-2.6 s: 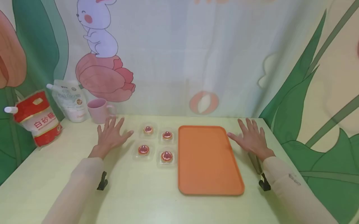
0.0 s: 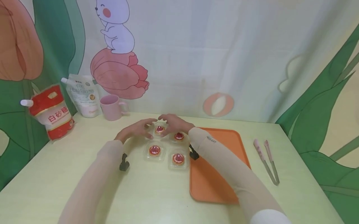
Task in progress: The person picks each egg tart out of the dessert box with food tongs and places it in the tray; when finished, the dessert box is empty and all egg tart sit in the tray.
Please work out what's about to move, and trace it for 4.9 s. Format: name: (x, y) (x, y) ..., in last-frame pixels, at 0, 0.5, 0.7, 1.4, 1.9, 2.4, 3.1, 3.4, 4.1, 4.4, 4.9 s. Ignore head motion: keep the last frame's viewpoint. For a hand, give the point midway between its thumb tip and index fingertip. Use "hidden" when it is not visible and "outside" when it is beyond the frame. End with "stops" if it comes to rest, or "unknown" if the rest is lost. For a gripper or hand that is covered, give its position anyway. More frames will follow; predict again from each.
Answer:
clear plastic dessert box lid: (160, 129) (160, 129) (160, 129) (160, 129) (160, 128) (160, 127) (162, 123) (168, 119) (172, 117) stops
right hand: (161, 126) (161, 126) (162, 127) (160, 128) (160, 127) (161, 127) (164, 122) (170, 118) (173, 116) stops

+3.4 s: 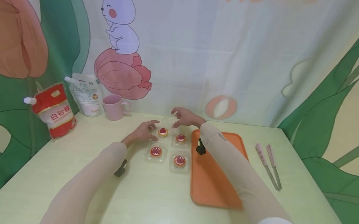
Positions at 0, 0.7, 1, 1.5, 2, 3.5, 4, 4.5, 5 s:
clear plastic dessert box lid: (170, 121) (174, 119) (175, 118) (174, 118) (166, 114) (149, 115) (145, 113) (140, 115) (137, 118)
left hand: (161, 129) (165, 128) (165, 128) (163, 128) (156, 114) (145, 110) (140, 110) (136, 112) (133, 115)
right hand: (172, 120) (175, 118) (176, 117) (175, 118) (170, 113) (157, 111) (154, 111) (149, 114) (147, 115)

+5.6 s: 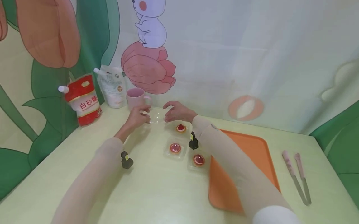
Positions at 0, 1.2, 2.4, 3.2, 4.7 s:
clear plastic dessert box lid: (157, 116) (157, 122) hidden (157, 126) (157, 126)
left hand: (153, 113) (153, 119) (170, 114) (196, 131) (196, 134)
right hand: (165, 113) (164, 120) (198, 109) (206, 130) (204, 137)

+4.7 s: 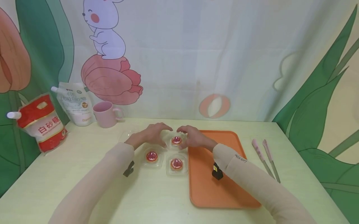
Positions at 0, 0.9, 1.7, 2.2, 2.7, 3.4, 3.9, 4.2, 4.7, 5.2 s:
clear plastic dessert box lid: (176, 140) (177, 140) (177, 138) (177, 138) (178, 138) (188, 132) (190, 131) (190, 129) (190, 125) (186, 122)
right hand: (178, 138) (178, 138) (179, 137) (179, 136) (178, 136) (187, 132) (190, 130) (190, 129) (191, 120) (188, 114)

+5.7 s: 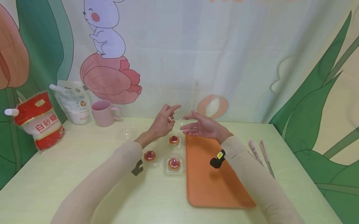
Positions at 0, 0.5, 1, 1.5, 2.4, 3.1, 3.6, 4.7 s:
clear plastic dessert box lid: (181, 123) (179, 117) (179, 116) (179, 115) (178, 123) stops
left hand: (178, 113) (175, 112) (174, 113) (174, 112) (173, 118) (173, 121) (172, 116) (146, 147)
right hand: (186, 115) (186, 114) (186, 114) (186, 113) (185, 119) (187, 122) (189, 121) (157, 143)

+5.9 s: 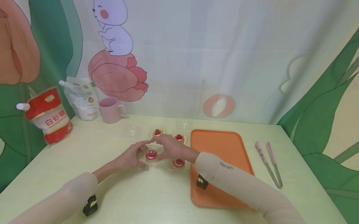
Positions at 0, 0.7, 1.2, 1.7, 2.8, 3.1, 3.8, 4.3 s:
clear plastic dessert box lid: (151, 154) (151, 154) (151, 154) (152, 150) (162, 142) (163, 140) (165, 132) (159, 133)
left hand: (153, 151) (153, 151) (153, 150) (154, 149) (155, 150) (156, 150) (152, 143) (154, 121)
right hand: (154, 148) (152, 152) (152, 151) (152, 150) (164, 140) (166, 137) (167, 129) (165, 125)

